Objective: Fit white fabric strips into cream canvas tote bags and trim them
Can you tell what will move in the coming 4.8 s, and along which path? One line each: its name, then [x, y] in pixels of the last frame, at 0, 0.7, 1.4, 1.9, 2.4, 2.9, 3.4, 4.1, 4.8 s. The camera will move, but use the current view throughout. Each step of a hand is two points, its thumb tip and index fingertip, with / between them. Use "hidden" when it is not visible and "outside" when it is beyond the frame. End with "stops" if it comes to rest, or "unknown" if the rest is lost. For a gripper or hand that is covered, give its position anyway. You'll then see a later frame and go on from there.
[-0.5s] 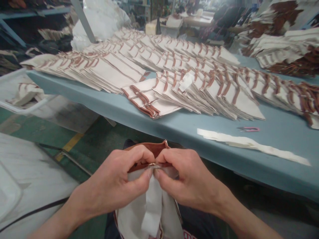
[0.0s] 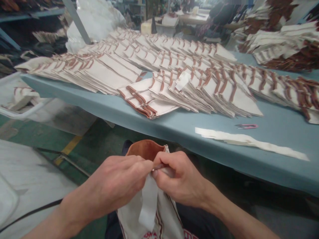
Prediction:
cream canvas bag with brown lining: [155, 199] [145, 203] [145, 199] [144, 193] [146, 191] [147, 196] [146, 200] [144, 198] [145, 194]
white fabric strip: [149, 202] [152, 205] [151, 201] [151, 200] [154, 199] [153, 205] [153, 208] [150, 206] [152, 199]
left hand: [141, 169]/[148, 177] [147, 175]/[152, 180] [150, 168]/[147, 180] [158, 174]/[138, 179] [152, 169]/[135, 182] [149, 179]/[142, 187] [150, 180]/[144, 192] [154, 179]/[142, 191] [159, 172]/[141, 184]
right hand: [157, 173]/[160, 180] [164, 178]/[161, 184] [160, 172]/[160, 179] [155, 173]/[160, 173] [167, 175]/[170, 177] [171, 179]/[169, 187] [162, 186]/[167, 187] [159, 184]/[162, 188] [158, 173]/[162, 175]

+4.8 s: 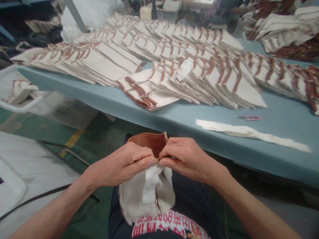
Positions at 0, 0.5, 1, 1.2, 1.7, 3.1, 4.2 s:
cream canvas bag with brown lining: [145, 181] [143, 179] [136, 176] [134, 176] [133, 176] [135, 181] [153, 184]
white fabric strip: [151, 185] [147, 181] [144, 177] [144, 173] [146, 173] [145, 169] [146, 179]
left hand: [158, 160]/[140, 171] [151, 156]/[136, 166] [147, 153]/[133, 165] [145, 152]/[130, 165] [142, 153]/[130, 167] [135, 154]/[126, 170] [141, 155]/[132, 170]
right hand: [157, 161]/[161, 164] [162, 147]/[161, 153] [145, 191]/[144, 184] [140, 183]/[145, 188] [150, 176]/[158, 192] [151, 169]/[161, 181] [151, 150]/[165, 159]

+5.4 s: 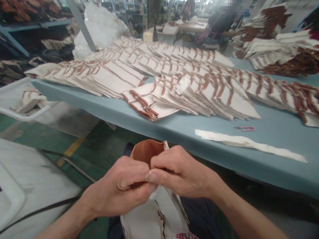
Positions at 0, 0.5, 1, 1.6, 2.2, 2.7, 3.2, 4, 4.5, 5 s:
cream canvas bag with brown lining: [155, 202] [158, 193] [167, 178] [173, 186] [169, 190] [165, 194] [163, 193] [163, 185] [164, 179] [170, 180]
white fabric strip: [155, 196] [156, 204] [140, 180] [138, 186] [137, 191] [130, 194] [129, 192] [133, 183] hidden hidden
left hand: [150, 180]/[139, 196] [154, 189]/[131, 189] [149, 168]/[145, 166] [162, 163]/[164, 171] [160, 166]/[161, 177] [159, 174]/[157, 181] [153, 168]/[144, 176] [157, 162]/[149, 168] [153, 154]/[155, 163] [154, 160]/[158, 163]
right hand: [143, 176]/[168, 182] [168, 152]/[169, 170] [175, 159]/[184, 167] [168, 166]/[179, 171] [165, 172]/[177, 176] [163, 173]/[170, 177] [166, 162]/[166, 173] [154, 169]/[166, 168] [159, 160]/[166, 162] [164, 160]/[166, 165]

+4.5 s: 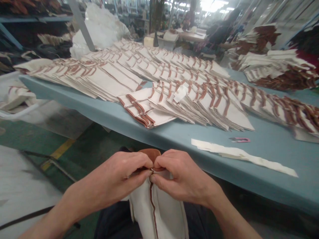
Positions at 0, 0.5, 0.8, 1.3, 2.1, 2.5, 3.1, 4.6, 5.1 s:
cream canvas bag with brown lining: [157, 200] [164, 204] [170, 206] [171, 212] [161, 213] [157, 207] [155, 200] [171, 198] [170, 201]
left hand: [147, 170]/[148, 180] [147, 179]/[152, 182] [146, 181]/[159, 175] [144, 177]/[157, 174] [161, 185]/[145, 192] [158, 187]/[141, 200] [139, 178]/[129, 193] [169, 183]/[165, 195] [170, 182]/[163, 198]
right hand: [153, 176]/[160, 178] [159, 177]/[160, 183] [159, 178]/[161, 182] [165, 185]/[168, 191] [161, 187]/[162, 196] [163, 190]/[166, 200] [172, 163]/[175, 178] [175, 198]/[179, 185] [173, 195]/[180, 192]

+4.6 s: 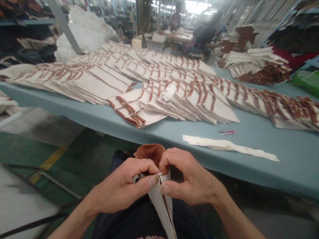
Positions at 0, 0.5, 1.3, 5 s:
white fabric strip: [168, 92] [168, 92] [168, 92] [169, 110]
right hand: [158, 189]/[166, 179] [158, 187]/[168, 185] [154, 178]/[168, 180] [174, 115]/[172, 123]

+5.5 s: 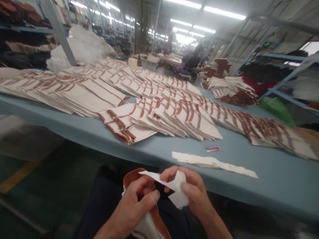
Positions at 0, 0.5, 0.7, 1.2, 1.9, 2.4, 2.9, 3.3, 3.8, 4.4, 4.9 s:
cream canvas bag with brown lining: [146, 212] [150, 232] [148, 235] [143, 225] [146, 231] [148, 231] [141, 228] [146, 237] outside outside [135, 226]
white fabric strip: [172, 185] [165, 207] [164, 207] [164, 196] [165, 201] [157, 194] [157, 201] [148, 201] [149, 200] [148, 203] [139, 196]
left hand: [161, 189]/[164, 183] [152, 203]/[156, 192] [156, 205]/[155, 202] [144, 197]/[154, 183] [145, 201]/[151, 187] [144, 193]/[149, 195] [144, 194]/[142, 205] [152, 203]/[147, 217] [152, 208]/[142, 229] [152, 210]/[142, 229] [123, 183]/[120, 186]
right hand: [182, 184]/[164, 180] [182, 204]/[165, 207] [179, 200]/[162, 204] [171, 188]/[157, 197] [173, 195]/[162, 198] [166, 190]/[155, 192] [177, 206]/[180, 215] [165, 201]/[163, 195] [149, 196]/[146, 202] [157, 180]/[152, 189] [161, 201]/[160, 216]

